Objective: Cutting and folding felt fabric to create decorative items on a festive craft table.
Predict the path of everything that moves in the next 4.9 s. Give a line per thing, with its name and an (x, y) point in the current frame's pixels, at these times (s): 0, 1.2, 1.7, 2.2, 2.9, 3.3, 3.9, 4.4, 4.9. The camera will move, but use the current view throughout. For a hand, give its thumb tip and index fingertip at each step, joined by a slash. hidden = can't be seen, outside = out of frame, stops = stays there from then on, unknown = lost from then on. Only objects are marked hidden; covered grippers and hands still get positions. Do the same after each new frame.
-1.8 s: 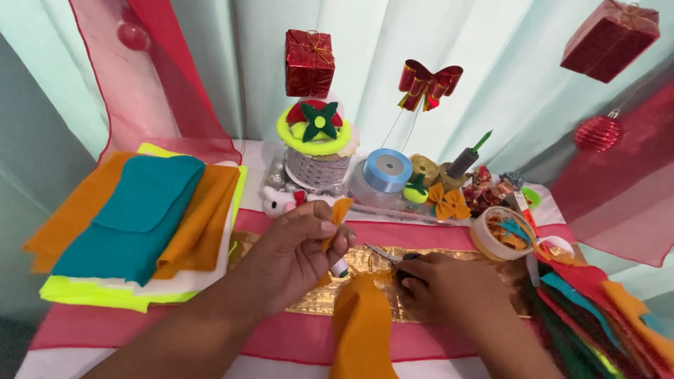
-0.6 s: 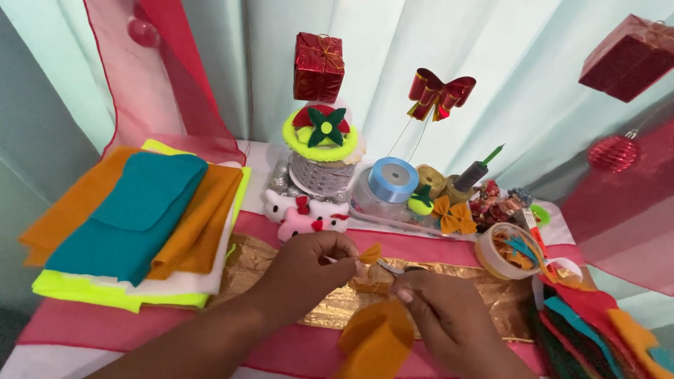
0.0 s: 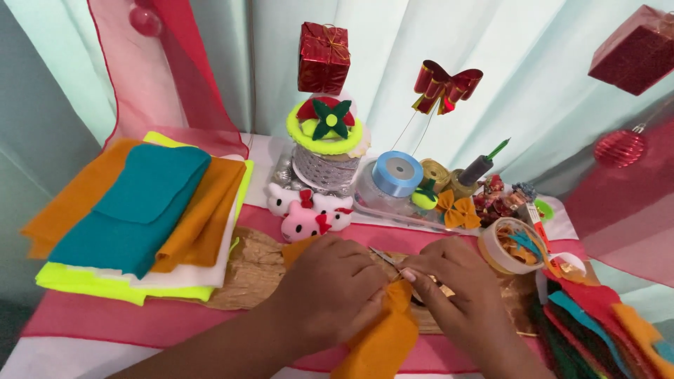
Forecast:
small orange felt bow: (390, 288) (390, 287) (377, 260) (378, 261) (386, 271) (390, 288) (386, 283) (381, 263) (394, 297)
left hand: (384, 291)/(381, 282) (378, 286)/(383, 282) (368, 265)/(366, 260) (368, 272)/(368, 257) (380, 281)/(375, 281) (378, 296)/(375, 288) (379, 290)/(375, 287) (381, 275)/(372, 269) (382, 296)/(378, 292)
right hand: (409, 272)/(399, 265) (406, 274)/(389, 265) (402, 274)/(401, 268) (375, 291)/(365, 288) (396, 279)/(388, 276) (400, 280)/(386, 269) (397, 280)/(393, 278) (384, 278)/(410, 296) (400, 275)/(392, 268)

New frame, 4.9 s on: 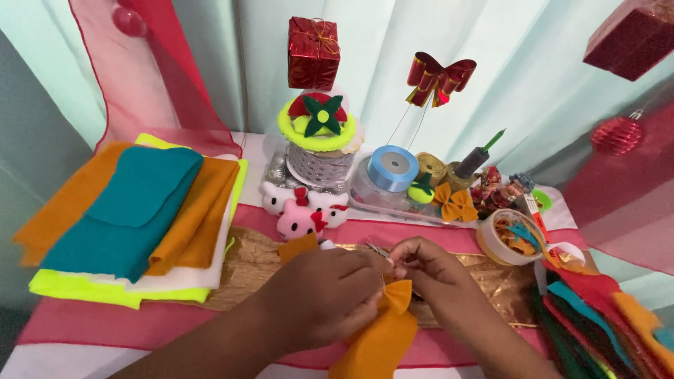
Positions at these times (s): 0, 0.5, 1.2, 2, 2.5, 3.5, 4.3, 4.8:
small orange felt bow: (391, 294) (403, 317) (399, 301) (371, 261) (367, 262) (375, 271) (395, 302) (390, 283)
left hand: (378, 294)/(373, 290) (389, 309)/(381, 310) (381, 290)/(375, 296) (357, 271)/(351, 267) (350, 269)/(344, 269) (360, 284)/(366, 262) (382, 296)/(385, 290) (376, 284)/(374, 281)
right hand: (397, 271)/(389, 265) (383, 304)/(373, 295) (384, 305)/(367, 290) (380, 301)/(371, 291) (374, 298)/(367, 301) (391, 290)/(383, 281) (395, 261)/(384, 265) (384, 286)/(380, 293)

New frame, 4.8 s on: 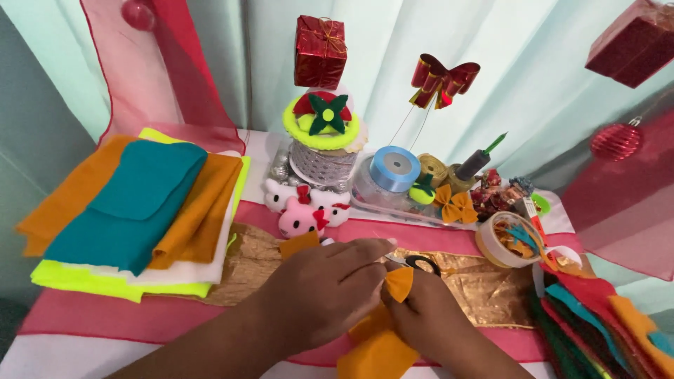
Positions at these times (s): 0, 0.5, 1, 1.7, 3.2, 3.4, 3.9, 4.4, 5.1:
small orange felt bow: (393, 282) (390, 271) (379, 268) (396, 290) (372, 256) (373, 261) (385, 290) (385, 288) (385, 275)
left hand: (380, 283)/(378, 280) (378, 277)/(373, 270) (361, 275)/(361, 265) (384, 285)/(390, 273) (362, 265)/(360, 255) (360, 262)/(356, 261) (374, 290)/(385, 261) (376, 284)/(379, 269) (347, 240)/(359, 227)
right hand: (386, 285)/(381, 293) (378, 288)/(378, 297) (396, 292)/(382, 286) (399, 287)/(381, 278) (371, 279)/(390, 294) (376, 289)/(369, 281) (387, 273)/(386, 279) (392, 270)/(388, 279) (401, 266)/(399, 272)

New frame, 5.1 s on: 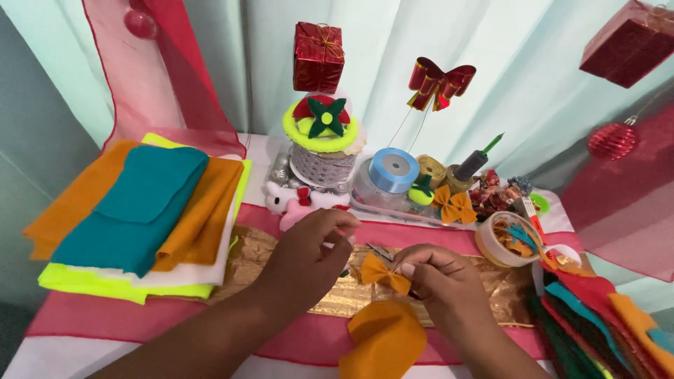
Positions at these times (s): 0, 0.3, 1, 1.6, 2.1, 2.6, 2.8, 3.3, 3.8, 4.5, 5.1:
small orange felt bow: (385, 275) (390, 271) (407, 260) (397, 275) (396, 288) (379, 301) (377, 300) (374, 304) (374, 302) (378, 312) (376, 296)
left hand: (347, 239)/(359, 227) (379, 270)/(379, 234) (375, 266)/(371, 280) (382, 284)/(393, 286) (388, 286)/(392, 288) (379, 273)/(383, 269) (375, 268)/(378, 270) (378, 271)/(379, 275) (378, 273)/(383, 264) (386, 286)/(394, 284) (380, 270)/(380, 282)
right hand: (401, 265)/(399, 271) (405, 262)/(401, 270) (422, 255)/(417, 257) (411, 268)/(406, 268) (412, 277)/(411, 283) (388, 288)/(385, 291) (381, 284)/(381, 291) (385, 275)/(379, 286) (391, 278)/(386, 279) (397, 278)/(395, 272) (401, 269)/(390, 257)

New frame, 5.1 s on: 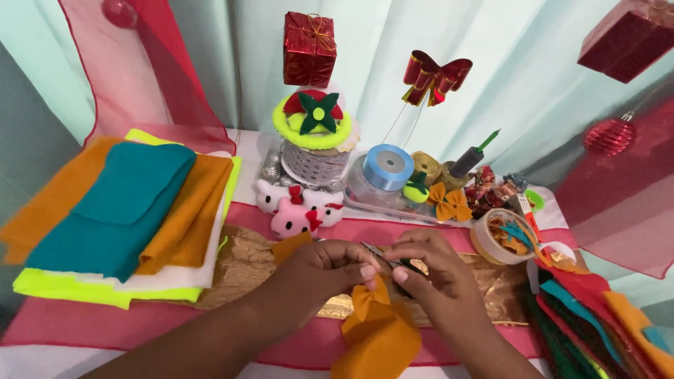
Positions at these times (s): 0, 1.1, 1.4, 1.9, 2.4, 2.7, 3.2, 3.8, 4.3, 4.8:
left hand: (375, 270)/(374, 283) (369, 268)/(374, 275) (370, 269)/(376, 282) (377, 278)/(382, 284) (375, 277)/(380, 284) (363, 260)/(373, 262) (378, 279)/(387, 275) (372, 274)/(376, 282) (376, 277)/(378, 289) (366, 260)/(370, 272)
right hand: (396, 268)/(385, 256) (372, 278)/(369, 276) (371, 283)/(372, 272) (374, 289)/(379, 286) (387, 282)/(385, 284) (393, 281)/(390, 275) (389, 280)/(389, 277) (379, 279)/(378, 270) (383, 286)/(386, 286) (382, 287)/(384, 292)

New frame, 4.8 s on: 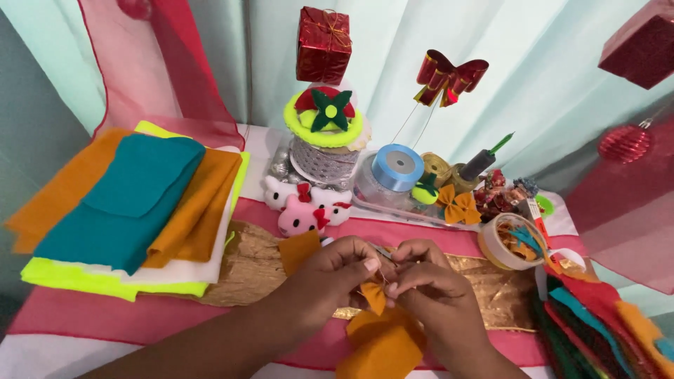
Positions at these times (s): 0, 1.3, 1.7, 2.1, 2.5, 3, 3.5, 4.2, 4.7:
small orange felt bow: (375, 295) (369, 279) (370, 278) (371, 279) (368, 281) (375, 280) (379, 277) (379, 268) (387, 272)
left hand: (376, 260)/(379, 272) (363, 246)/(372, 259) (359, 241)/(367, 256) (360, 243)/(368, 258) (363, 247)/(372, 260) (365, 252)/(366, 265) (362, 249)/(376, 253) (357, 242)/(357, 256) (372, 279)/(373, 283)
right hand: (391, 288)/(393, 293) (377, 290)/(377, 292) (399, 289)/(400, 305) (403, 294)/(397, 310) (383, 287)/(386, 276) (384, 287)/(384, 310) (385, 294)/(398, 324) (396, 278)/(399, 306) (403, 263)/(397, 271)

